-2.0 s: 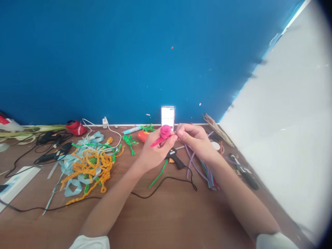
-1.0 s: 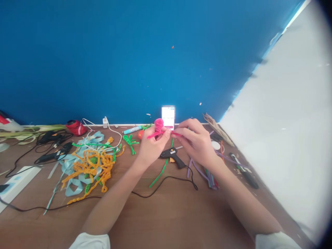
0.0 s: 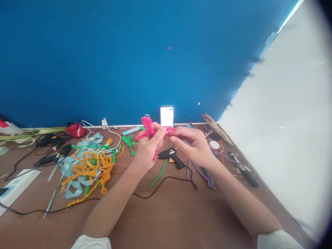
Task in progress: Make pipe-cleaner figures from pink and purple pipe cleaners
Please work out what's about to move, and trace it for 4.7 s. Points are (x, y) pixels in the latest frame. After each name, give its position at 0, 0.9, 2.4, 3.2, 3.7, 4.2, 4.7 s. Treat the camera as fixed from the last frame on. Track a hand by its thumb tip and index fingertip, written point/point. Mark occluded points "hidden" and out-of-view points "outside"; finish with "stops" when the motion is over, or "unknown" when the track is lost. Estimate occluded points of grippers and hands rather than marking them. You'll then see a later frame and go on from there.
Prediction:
pink pipe-cleaner figure: (151, 130) (160, 134) (154, 129) (172, 152) (155, 129) (156, 129) (158, 132)
left hand: (165, 129)/(162, 137) (175, 138)/(169, 144) (169, 128)/(165, 136) (174, 144)/(174, 145) (170, 129)/(165, 137) (169, 128)/(167, 135) (174, 133)/(171, 138)
right hand: (171, 139)/(166, 138) (179, 135)/(176, 132) (178, 131)/(172, 128) (175, 133)/(179, 139) (178, 132)/(171, 130) (177, 133)/(172, 131) (177, 134)/(174, 135)

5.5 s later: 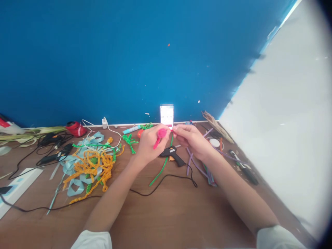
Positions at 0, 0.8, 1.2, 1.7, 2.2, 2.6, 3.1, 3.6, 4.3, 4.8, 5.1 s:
pink pipe-cleaner figure: (161, 134) (154, 130) (164, 141) (155, 135) (153, 131) (165, 140) (162, 127) (167, 126) (166, 129) (154, 129) (147, 131)
left hand: (168, 132)/(169, 136) (170, 130)/(168, 133) (170, 135)/(170, 136) (169, 130)/(168, 132) (171, 130)/(169, 136) (170, 136)/(169, 139) (165, 127)/(166, 130) (169, 128)/(168, 129) (163, 126)/(165, 127) (158, 129)/(155, 134) (150, 127)/(148, 131)
right hand: (173, 127)/(177, 137) (174, 132)/(174, 134) (174, 133)/(175, 136) (172, 130)/(174, 134) (175, 131)/(171, 132) (170, 134)/(174, 139) (179, 121)/(180, 124) (173, 126)/(172, 132) (177, 124)/(175, 130) (179, 126)/(178, 129) (186, 132)/(187, 133)

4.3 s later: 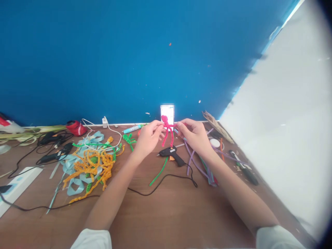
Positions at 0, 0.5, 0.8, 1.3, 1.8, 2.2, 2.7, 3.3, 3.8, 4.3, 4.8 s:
pink pipe-cleaner figure: (168, 128) (155, 129) (148, 130) (124, 138) (105, 145) stops
purple pipe cleaner: hidden hidden hidden hidden hidden hidden hidden hidden (189, 124) (189, 122) (234, 102)
purple pipe cleaner: hidden hidden hidden hidden hidden hidden hidden hidden (190, 124) (190, 122) (237, 101)
light blue pipe cleaner: hidden hidden hidden hidden hidden hidden hidden hidden (187, 120) (187, 119) (242, 99)
left hand: (164, 126)/(166, 126) (159, 128)/(156, 134) (151, 127)/(149, 130) (127, 139)/(125, 141) (101, 132)/(96, 136) (111, 132)/(109, 134) unknown
right hand: (178, 123)/(176, 130) (179, 125)/(178, 129) (187, 132)/(188, 133) (198, 137)/(198, 137) (197, 137)/(198, 135) (199, 134)/(198, 133) (195, 136)/(194, 135) (195, 133)/(194, 133) (192, 127)/(190, 130) (190, 122)/(191, 124) (238, 102)/(234, 99)

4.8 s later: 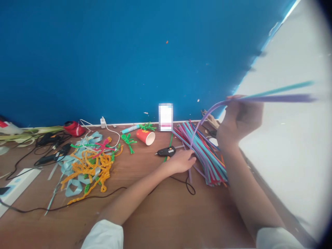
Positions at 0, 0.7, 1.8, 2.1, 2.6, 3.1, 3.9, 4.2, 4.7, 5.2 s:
purple pipe cleaner: (231, 102) (183, 126) (170, 129) (179, 124) (189, 132) (188, 128) (202, 117) (177, 143) (185, 141) (168, 131)
purple pipe cleaner: (233, 101) (186, 125) (188, 129) (184, 123) (190, 128) (186, 125) (199, 116) (186, 129) (195, 123) (205, 126)
light blue pipe cleaner: (239, 99) (185, 119) (168, 123) (177, 129) (172, 130) (179, 139) hidden hidden hidden hidden
left hand: (196, 158)/(195, 156) (183, 136)/(184, 141) (173, 125)/(171, 131) (182, 132)/(178, 136) (178, 129)/(175, 134) (187, 136)/(182, 139) (178, 137)/(177, 142) (194, 144)/(197, 150) (178, 132)/(185, 141) (175, 127)/(179, 137)
right hand: (235, 102)/(230, 99) (187, 118)/(187, 121) (189, 115)/(190, 124) (180, 119)/(179, 124) (185, 114)/(187, 129) (174, 127)/(177, 135) (197, 118)/(197, 123) (186, 128)/(179, 129) (189, 127)/(183, 129) (199, 113)/(185, 120)

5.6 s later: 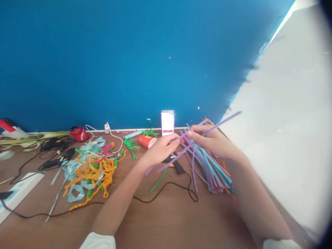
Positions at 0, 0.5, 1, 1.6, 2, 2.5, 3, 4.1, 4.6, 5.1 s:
purple pipe cleaner: (178, 139) (176, 140) (167, 152) (164, 152) (165, 144) (167, 136) (170, 137) (169, 140) (172, 140) (173, 137)
purple pipe cleaner: (201, 136) (186, 135) (182, 144) (180, 143) (176, 136) (173, 131) (170, 130) (169, 132) (174, 129) (174, 128)
left hand: (181, 140)/(182, 146) (179, 148)/(179, 156) (187, 147)/(185, 153) (188, 144)/(186, 152) (182, 137)/(183, 142) (175, 130)/(178, 131) (174, 128)/(179, 130) (170, 127)/(175, 132) (174, 129)/(176, 132) (172, 128)/(176, 127)
right hand: (188, 132)/(191, 143) (181, 139)/(180, 143) (180, 139)/(182, 145) (178, 138)/(180, 145) (184, 132)/(189, 141) (180, 136)/(177, 138) (174, 142)/(178, 150) (171, 145)/(174, 153) (176, 141)/(174, 147) (172, 138)/(172, 144)

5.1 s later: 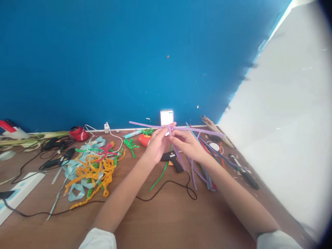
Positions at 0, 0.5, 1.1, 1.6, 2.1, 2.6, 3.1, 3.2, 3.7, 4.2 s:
purple pipe cleaner: (171, 136) (173, 132) (171, 139) (168, 144) (168, 145) (168, 145) (175, 141) (177, 142) (171, 136) (167, 139)
purple pipe cleaner: (172, 127) (172, 127) (168, 130) (166, 136) (168, 137) (168, 138) (168, 131) (167, 130) (166, 128) (162, 125)
left hand: (170, 127)/(174, 126) (170, 128)/(171, 128) (167, 130)/(167, 135) (166, 135)/(166, 141) (169, 137)/(170, 143) (168, 137)/(170, 142) (172, 131)/(173, 139) (172, 130)/(173, 137) (168, 126)/(169, 132) (164, 123)/(165, 129)
right hand: (170, 137)/(170, 143) (174, 129)/(171, 133) (170, 132)/(168, 139) (167, 135)/(168, 145) (168, 137)/(173, 146) (168, 137)/(172, 145) (172, 131)/(174, 140) (172, 131)/(174, 140) (170, 137)/(176, 145) (170, 142)/(174, 147)

